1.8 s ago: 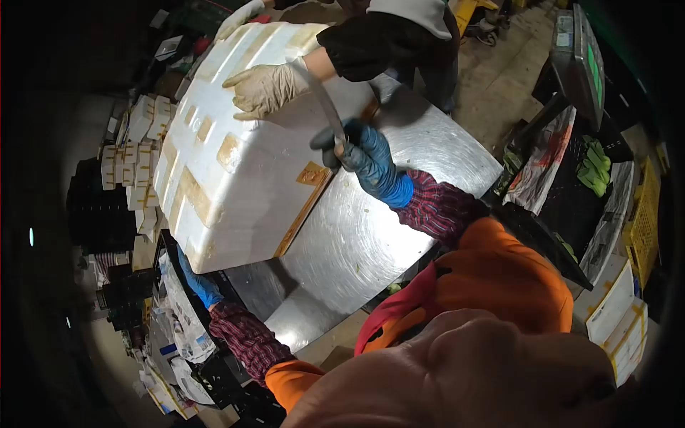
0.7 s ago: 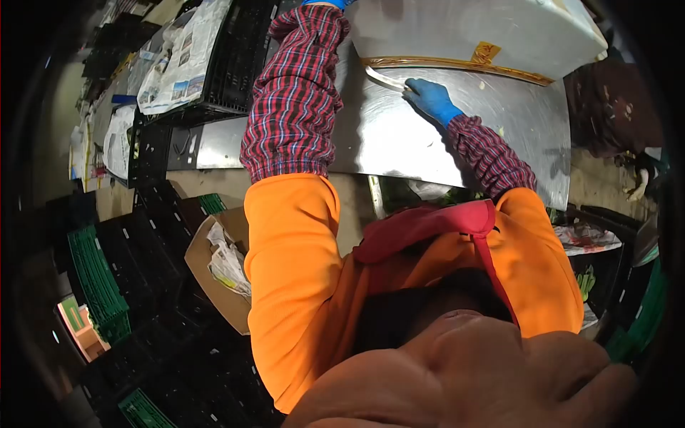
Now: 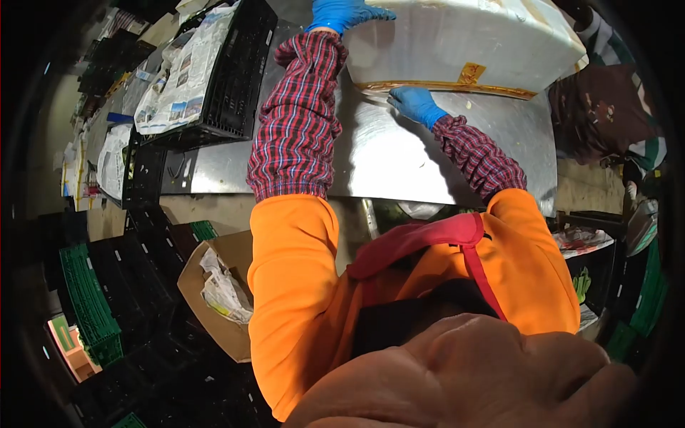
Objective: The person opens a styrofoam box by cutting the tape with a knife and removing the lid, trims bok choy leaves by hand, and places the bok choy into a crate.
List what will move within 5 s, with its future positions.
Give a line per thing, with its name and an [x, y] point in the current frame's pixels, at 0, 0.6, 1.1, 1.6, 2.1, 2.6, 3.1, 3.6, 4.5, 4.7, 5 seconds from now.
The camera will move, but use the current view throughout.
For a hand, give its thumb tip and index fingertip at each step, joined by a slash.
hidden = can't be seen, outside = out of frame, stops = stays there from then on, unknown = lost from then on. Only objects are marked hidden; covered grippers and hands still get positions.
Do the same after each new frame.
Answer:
white styrofoam box with yellow tape: [460, 41] [465, 46] [451, 41] [464, 33] [477, 21] [478, 25] [460, 24] [464, 22] [451, 19] [452, 19] [461, 21]
curved knife: [385, 96] [421, 91] [441, 95] [502, 100] [540, 113] [547, 141] [545, 105] [527, 54] [517, 28] stops
left hand: [391, 19]/outside [396, 13]/outside [391, 20]/outside [389, 19]/outside [385, 17]/outside [387, 18]/outside outside outside outside outside outside
right hand: [389, 101]/[395, 98] [413, 92]/[418, 93] [448, 101]/[451, 101] [510, 108]/[511, 107] [545, 119]/[546, 117] [548, 137]/[547, 136] [546, 109]/[543, 104] [530, 61]/[527, 54] [520, 33]/[516, 29] [517, 32]/[513, 28] [515, 32]/[511, 28]

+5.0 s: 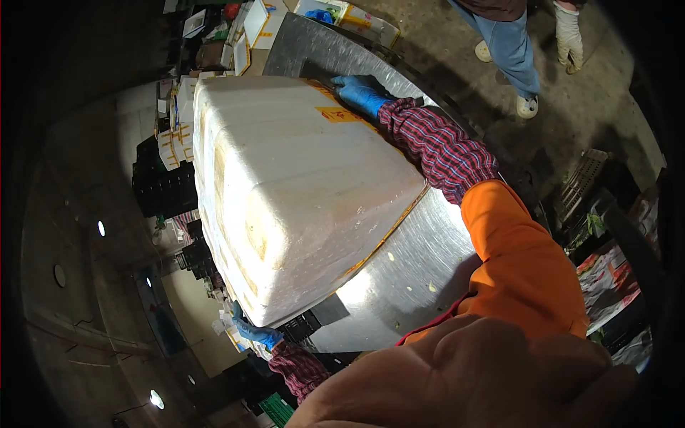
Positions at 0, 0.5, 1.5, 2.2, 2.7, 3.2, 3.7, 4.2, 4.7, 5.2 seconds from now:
white styrofoam box with yellow tape: [300, 195] [301, 194] [284, 199] [295, 195] [298, 193] [300, 194] [300, 190] [301, 192] [303, 202] [301, 221]
curved knife: [329, 83] [329, 84] [329, 84] [327, 82] [329, 84] [337, 90] [336, 88] [336, 92] [425, 152] [423, 248]
right hand: [335, 89]/[333, 80] [333, 90]/[332, 79] [333, 89]/[331, 81] [332, 88]/[329, 79] [334, 90]/[332, 81] [342, 95]/[338, 85] [341, 96]/[336, 85] [344, 100]/[339, 89] [432, 165]/[421, 149] [443, 262]/[434, 246]

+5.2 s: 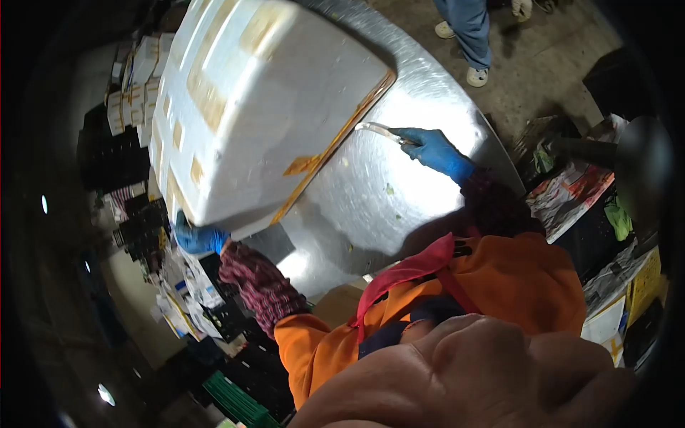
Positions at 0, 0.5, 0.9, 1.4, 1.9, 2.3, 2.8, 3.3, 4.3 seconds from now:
white styrofoam box with yellow tape: [262, 112] [258, 205] [233, 229] [213, 217] [213, 177] [216, 165] [210, 168] [211, 171] [239, 214]
curved knife: [385, 133] [340, 198] [289, 272] [245, 250] [222, 179] [221, 165] [223, 165] [236, 173] [300, 242]
left hand: [177, 225]/[179, 212] [176, 262]/[173, 239] [286, 279]/[293, 271] [251, 257]/[256, 250] [226, 183]/[231, 180] [223, 168]/[228, 166] [223, 167]/[229, 165] [236, 177]/[242, 174] [302, 251]/[308, 251]
right hand: [406, 145]/[396, 132] [352, 207]/[348, 199] [296, 278]/[292, 268] [202, 280]/[189, 282] [190, 265]/[179, 238] [190, 260]/[180, 233] [189, 261]/[179, 235] [189, 262]/[179, 235] [190, 262]/[179, 247]

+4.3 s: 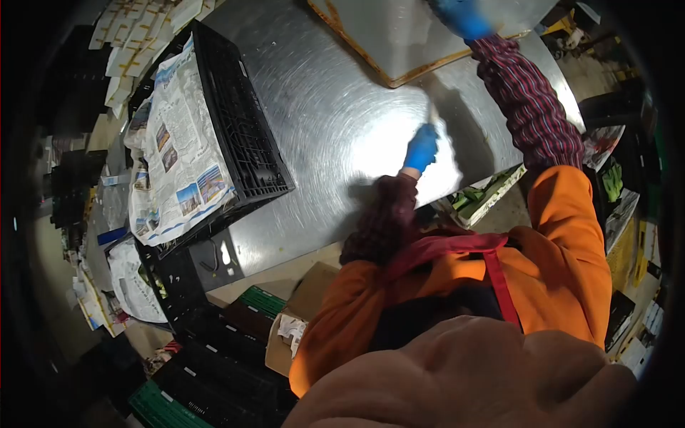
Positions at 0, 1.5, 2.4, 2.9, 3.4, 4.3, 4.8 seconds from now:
white styrofoam box with yellow tape: [412, 27] outside outside hidden hidden outside outside
curved knife: [430, 116] [565, 70] hidden hidden hidden hidden hidden
left hand: [428, 129]/[430, 134] outside outside unknown
right hand: outside [578, 66]/[576, 69] unknown

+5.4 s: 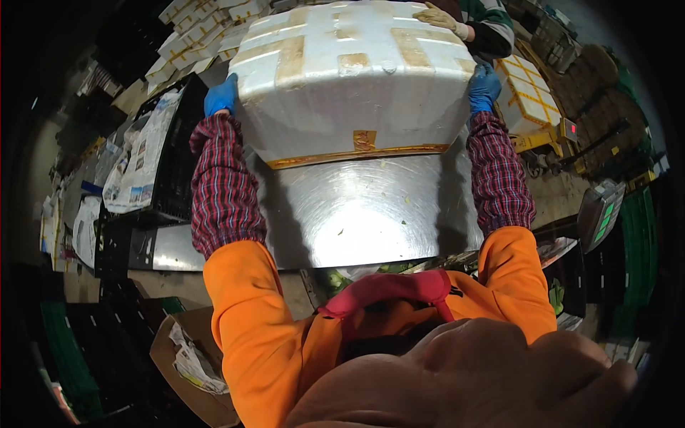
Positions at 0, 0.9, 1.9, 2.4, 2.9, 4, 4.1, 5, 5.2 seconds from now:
white styrofoam box with yellow tape: [353, 86] [360, 79] [366, 75] [361, 72] [370, 86] [382, 60] [384, 64] [299, 99] [278, 93]
left hand: [234, 73]/[224, 87] [232, 73]/[223, 91] [221, 82]/[231, 84] [244, 105]/[249, 102] [246, 117]/[246, 110] [219, 81]/[229, 72] [214, 86]/[225, 77] [128, 105]/[125, 91] [86, 169]/[87, 153]
right hand: [478, 64]/[478, 59] [479, 65]/[479, 61] [478, 84]/[483, 79] [467, 109]/[471, 104] [469, 96]/[474, 98] [498, 55]/[501, 49] [494, 54]/[497, 47] [433, 67]/[431, 54] [328, 44]/[324, 34]

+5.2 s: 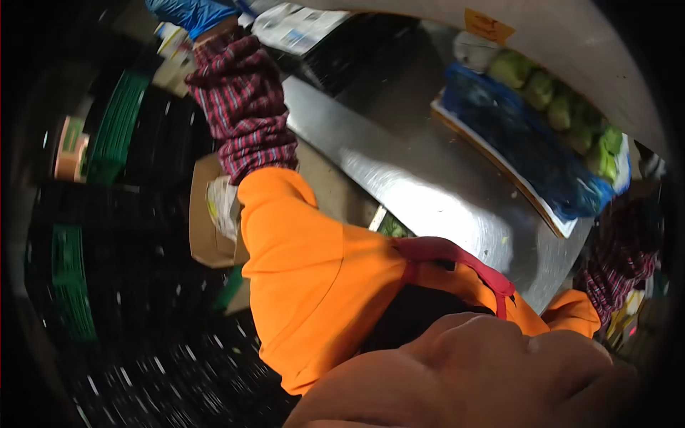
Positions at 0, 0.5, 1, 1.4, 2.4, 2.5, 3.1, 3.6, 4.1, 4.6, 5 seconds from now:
white styrofoam box with yellow tape: [524, 37] [272, 30] [256, 2] outside outside stops
bok choy head: [512, 68] [512, 68] [512, 68] [512, 68] [512, 68] [512, 68] [556, 38] [535, 9] [576, 221] [514, 204] [502, 191]
bok choy leaf: hidden hidden hidden hidden hidden hidden hidden hidden hidden [561, 231] [563, 261]
left hand: outside [94, 126]/[90, 114] [86, 117]/[83, 105] unknown

